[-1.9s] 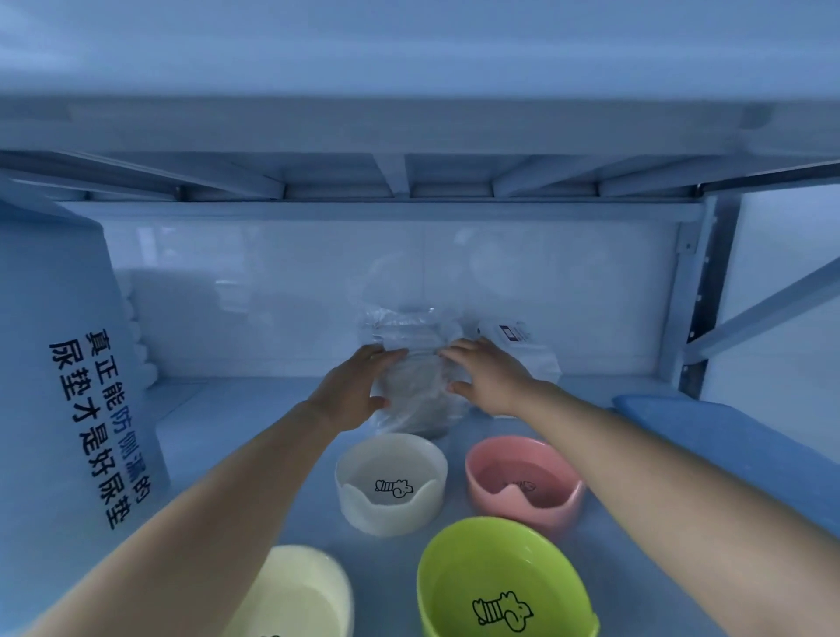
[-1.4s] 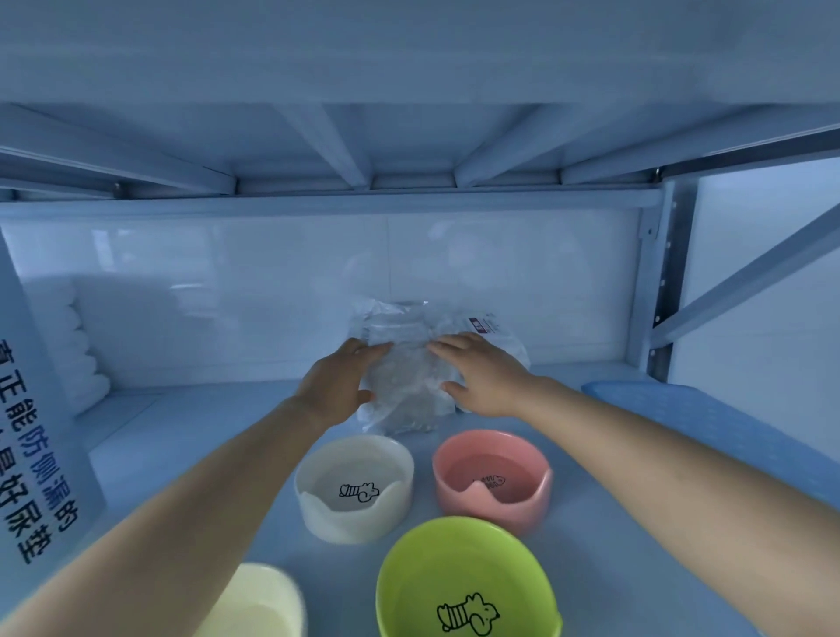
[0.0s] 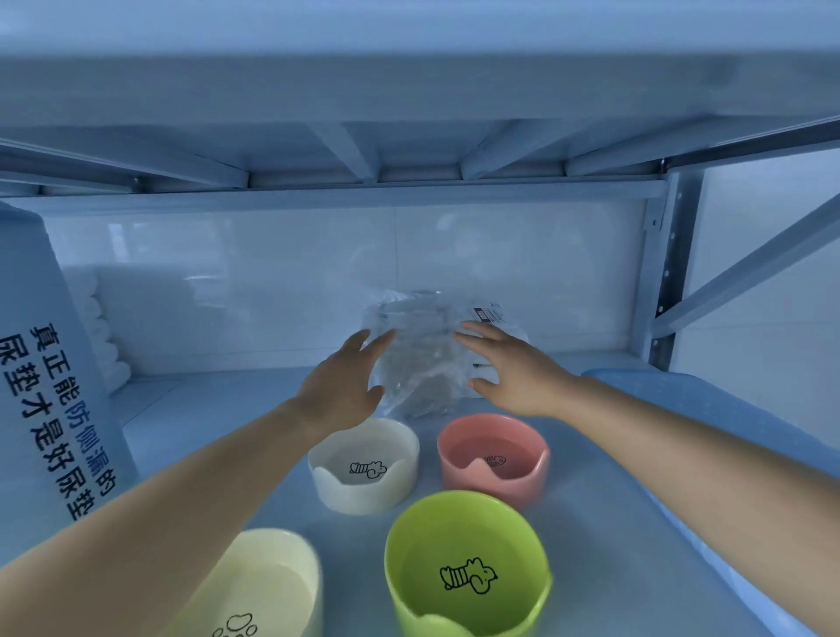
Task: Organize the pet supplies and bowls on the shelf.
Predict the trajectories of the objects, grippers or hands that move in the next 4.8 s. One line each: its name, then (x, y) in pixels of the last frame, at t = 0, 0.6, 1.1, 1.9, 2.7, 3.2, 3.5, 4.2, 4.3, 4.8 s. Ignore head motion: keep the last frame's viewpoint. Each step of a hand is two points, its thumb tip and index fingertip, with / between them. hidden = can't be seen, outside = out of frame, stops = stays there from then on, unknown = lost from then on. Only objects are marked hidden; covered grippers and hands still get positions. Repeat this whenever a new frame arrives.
pink pet bowl: (493, 458) (490, 449) (497, 456) (521, 443) (535, 442) (528, 442) stops
white pet bowl: (365, 465) (365, 465) (365, 465) (365, 465) (365, 465) (376, 475) (368, 468) (419, 462) (428, 457) (431, 448)
left hand: (382, 382)/(391, 323) (389, 456)/(405, 437) (465, 466)/(473, 459) (516, 443)/(527, 437) (515, 449)/(518, 441) (396, 462)/(407, 448) (332, 489)/(351, 465) (396, 471)/(402, 461) (404, 466)/(413, 459) (400, 456)/(409, 455)
right hand: (468, 378)/(451, 329) (482, 466)/(461, 428) (542, 466)/(517, 430) (571, 439)/(556, 442) (557, 451)/(554, 439) (476, 480)/(472, 461) (423, 475)/(414, 451) (450, 466)/(452, 461) (460, 460)/(461, 454) (461, 447)/(461, 444)

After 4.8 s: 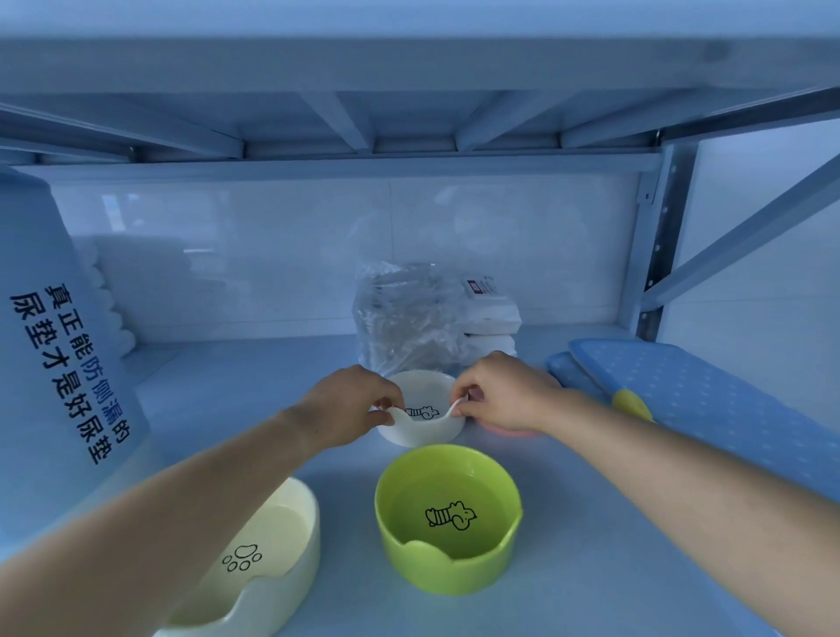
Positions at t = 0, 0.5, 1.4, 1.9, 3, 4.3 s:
cream paw-print pet bowl: (252, 562) (252, 562) (188, 579) (245, 543) (255, 528) (432, 362)
green pet bowl: (448, 516) (448, 516) (427, 514) (420, 519) (412, 510) (524, 352)
left hand: (392, 414)/(400, 413) (359, 448)/(373, 434) (254, 614)/(236, 603) (309, 583)/(301, 556) (271, 549)/(295, 511) (424, 415)/(443, 384)
right hand: (449, 406)/(449, 403) (408, 447)/(406, 428) (403, 562)/(377, 529) (395, 570)/(381, 511) (413, 549)/(415, 494) (526, 368)/(518, 333)

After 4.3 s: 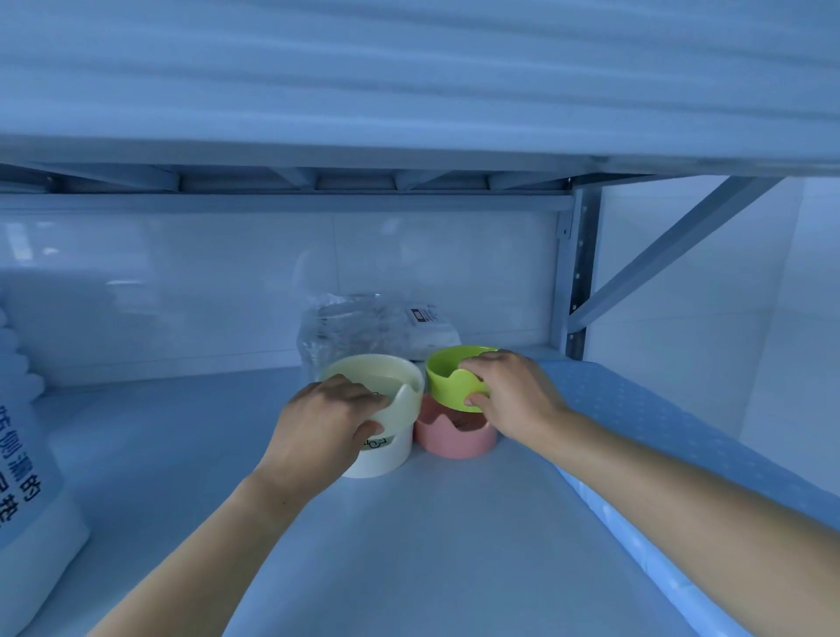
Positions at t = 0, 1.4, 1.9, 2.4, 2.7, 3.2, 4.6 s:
cream paw-print pet bowl: (375, 391) (375, 409) (375, 408) (366, 413) (363, 398) (364, 405) (364, 411)
green pet bowl: (461, 377) (452, 395) (471, 388) stops
left hand: (369, 444)/(386, 412) (365, 442)/(373, 411) (369, 445)/(377, 414) (337, 432)/(335, 393) (339, 429)/(333, 399) (346, 435)/(338, 406) (351, 460)/(342, 405)
right hand: (464, 392)/(456, 360) (462, 406)/(449, 395) (401, 422)/(388, 381) (397, 420)/(387, 397) (401, 410)/(392, 393) (403, 415)/(394, 397) (387, 451)/(381, 412)

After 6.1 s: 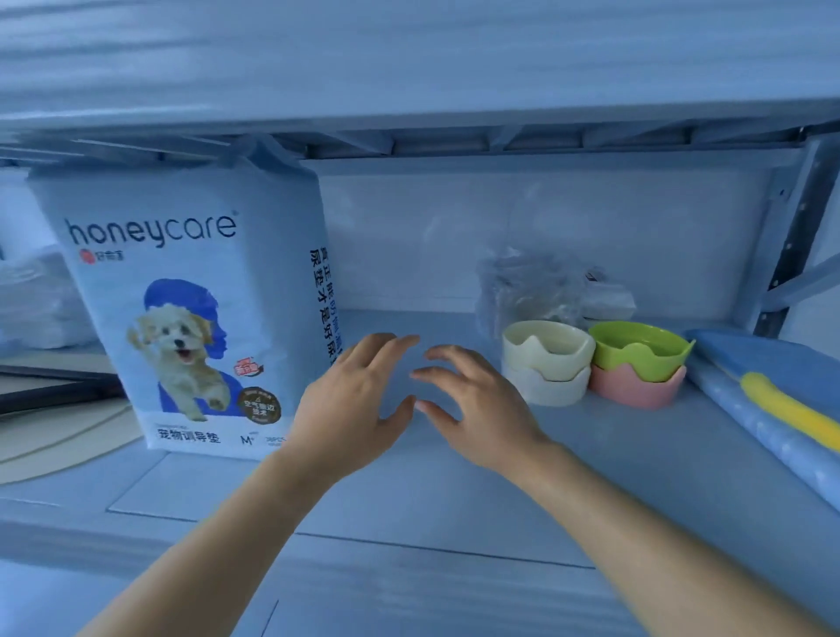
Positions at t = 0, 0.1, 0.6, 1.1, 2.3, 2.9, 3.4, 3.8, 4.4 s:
honeycare training pad pack: (190, 309) (190, 309) (190, 309) (191, 317) (378, 280) (397, 272) (406, 264) (409, 261) (414, 257)
left hand: (415, 393)/(418, 331) (366, 402)/(371, 341) (161, 433)/(164, 378) (149, 436)/(105, 354) (343, 401)/(325, 321) (364, 379)/(397, 328) (367, 360)/(403, 320) (360, 358)/(395, 327) (390, 346)/(407, 321)
right hand: (419, 400)/(415, 373) (377, 405)/(373, 376) (253, 427)/(244, 357) (254, 441)/(235, 369) (425, 375)/(416, 313) (441, 378)/(418, 331) (451, 355)/(417, 312) (427, 348)/(423, 311) (429, 349)/(431, 325)

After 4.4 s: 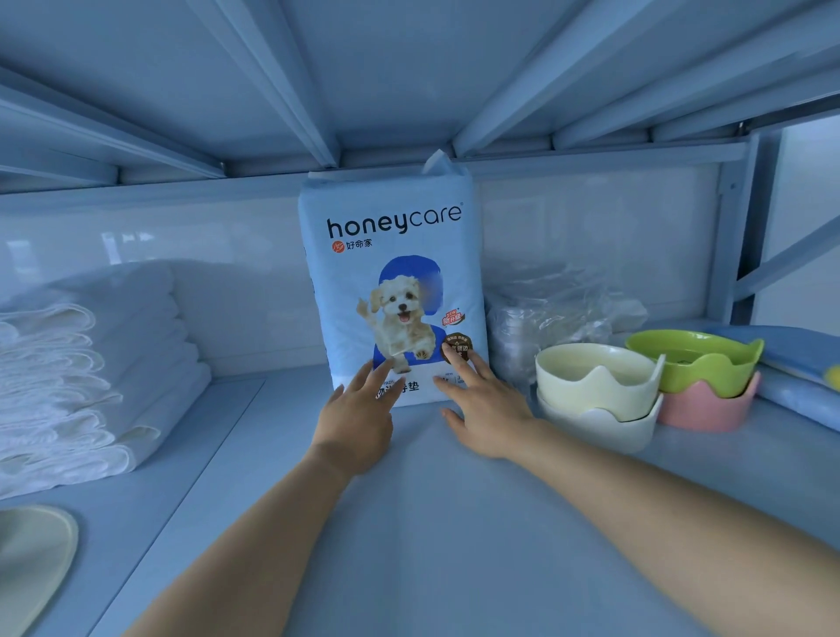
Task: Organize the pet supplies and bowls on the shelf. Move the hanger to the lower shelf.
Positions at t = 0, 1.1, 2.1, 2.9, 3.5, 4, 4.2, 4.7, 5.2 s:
left hand: (387, 409)/(403, 370) (400, 387)/(395, 360) (338, 413)/(335, 388) (17, 540)/(43, 500) outside outside outside outside outside
right hand: (441, 403)/(434, 370) (424, 383)/(424, 355) (369, 415)/(365, 382) (62, 534)/(73, 490) outside outside outside outside outside

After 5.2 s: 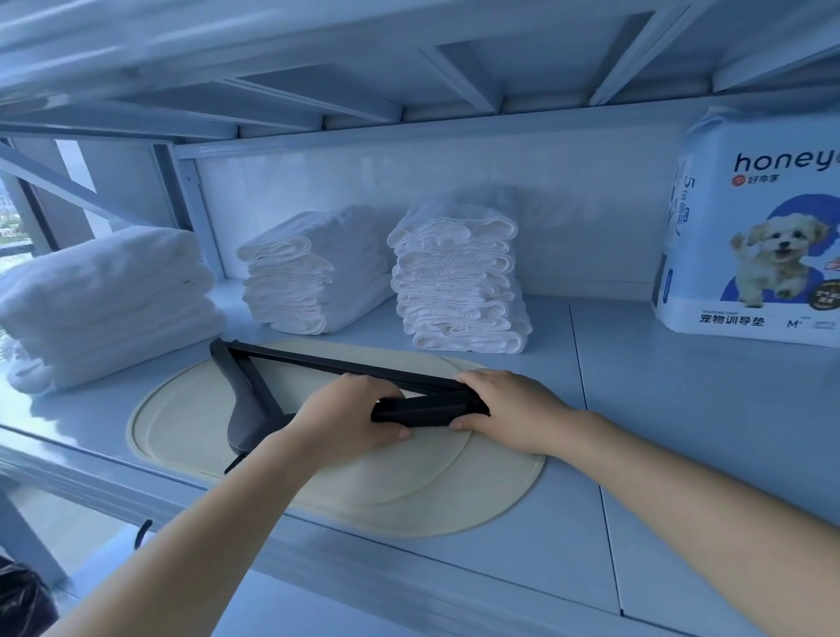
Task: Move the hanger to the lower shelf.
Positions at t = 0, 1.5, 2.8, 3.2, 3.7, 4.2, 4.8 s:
bunch of black hangers: (308, 391) (787, 548) outside hidden hidden hidden hidden
left hand: (409, 428)/(400, 416) outside/(829, 574) outside unknown
right hand: (444, 420)/(449, 382) outside outside unknown

